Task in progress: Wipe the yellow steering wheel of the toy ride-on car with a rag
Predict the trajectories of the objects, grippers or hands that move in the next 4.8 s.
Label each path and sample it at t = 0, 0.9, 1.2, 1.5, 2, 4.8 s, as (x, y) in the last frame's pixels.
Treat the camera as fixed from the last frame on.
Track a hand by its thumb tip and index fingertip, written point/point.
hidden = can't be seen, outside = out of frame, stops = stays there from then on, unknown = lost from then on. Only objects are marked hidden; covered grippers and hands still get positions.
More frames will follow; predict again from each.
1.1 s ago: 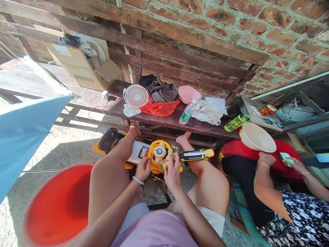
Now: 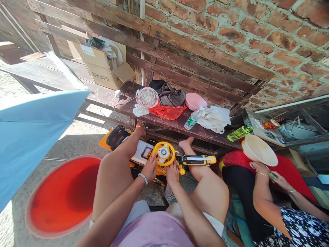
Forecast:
right hand: (170, 169)/(167, 161) (161, 173)/(158, 165) (151, 166)/(150, 158) (148, 157)/(149, 152) (168, 178)/(163, 170) (165, 173)/(165, 172)

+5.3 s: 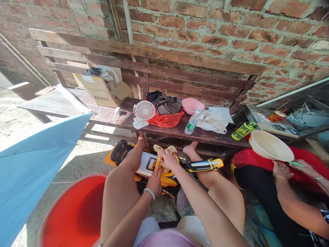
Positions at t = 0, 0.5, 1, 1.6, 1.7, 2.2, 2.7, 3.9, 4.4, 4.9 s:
yellow and red patterned rag: (164, 152) (170, 156) (168, 171) (157, 164) (160, 164) (167, 162) (167, 161) (165, 160) (168, 156) (170, 153)
left hand: (158, 183)/(163, 168) (158, 182)/(163, 169) (162, 182)/(164, 168) (152, 167)/(158, 168) (152, 168)/(159, 168) (158, 167)/(159, 169) (162, 167)/(161, 169) (162, 166)/(163, 167) (157, 160)/(160, 160) (162, 164)/(162, 167)
right hand: (162, 160)/(158, 152) (172, 158)/(174, 152) (169, 177)/(169, 169) (157, 166)/(156, 161) (160, 174)/(158, 168) (172, 168)/(170, 161) (167, 163)/(167, 158) (167, 163)/(164, 158) (153, 161)/(155, 158) (172, 154)/(176, 153)

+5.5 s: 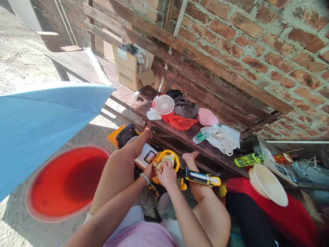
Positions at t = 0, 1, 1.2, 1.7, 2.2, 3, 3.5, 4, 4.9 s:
yellow and red patterned rag: (160, 165) (169, 159) (168, 155) (170, 163) (166, 169) (166, 171) (163, 159) (171, 156) (185, 169)
left hand: (157, 160)/(159, 164) (162, 163)/(160, 163) (162, 163)/(160, 163) unknown
right hand: (160, 170)/(162, 164) (172, 163)/(172, 154) (170, 157)/(171, 150) (171, 169)/(174, 165) (168, 171)/(170, 164) (163, 178)/(160, 168) (165, 166)/(161, 156) (170, 163)/(172, 158) (186, 170)/(187, 163)

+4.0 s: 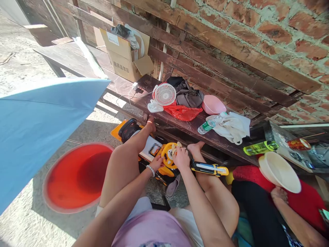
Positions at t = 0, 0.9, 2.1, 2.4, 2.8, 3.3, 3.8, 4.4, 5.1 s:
yellow and red patterned rag: (176, 149) (191, 161) (212, 161) (212, 167) (201, 166) (206, 167) (212, 169) (203, 167) (200, 167)
right hand: (175, 156)/(176, 151) (192, 162)/(192, 156) (212, 162)/(214, 157) (209, 168)/(210, 163) (204, 167)/(203, 161) (205, 164)/(204, 162) (214, 170)/(214, 165) (204, 167)/(204, 163) (200, 163)/(200, 159)

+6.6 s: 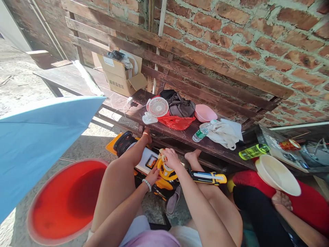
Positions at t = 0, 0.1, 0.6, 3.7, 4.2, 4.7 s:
yellow and red patterned rag: (163, 154) (164, 156) (177, 165) (191, 164) (207, 165) hidden
left hand: (163, 165)/(161, 170) (163, 165)/(161, 170) (163, 165)/(161, 170) (166, 166)/(167, 158) stops
right hand: (167, 160)/(163, 152) (167, 161)/(163, 153) (173, 170)/(177, 165) (197, 169)/(195, 166) (199, 164)/(201, 161) unknown

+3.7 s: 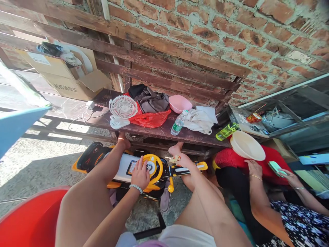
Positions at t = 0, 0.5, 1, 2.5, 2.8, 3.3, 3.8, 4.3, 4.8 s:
yellow and red patterned rag: (173, 160) (188, 157) hidden (179, 168) (193, 164) (178, 170) (188, 167) (195, 167) (184, 169)
right hand: (180, 163)/(178, 160) (181, 158)/(182, 154) unknown

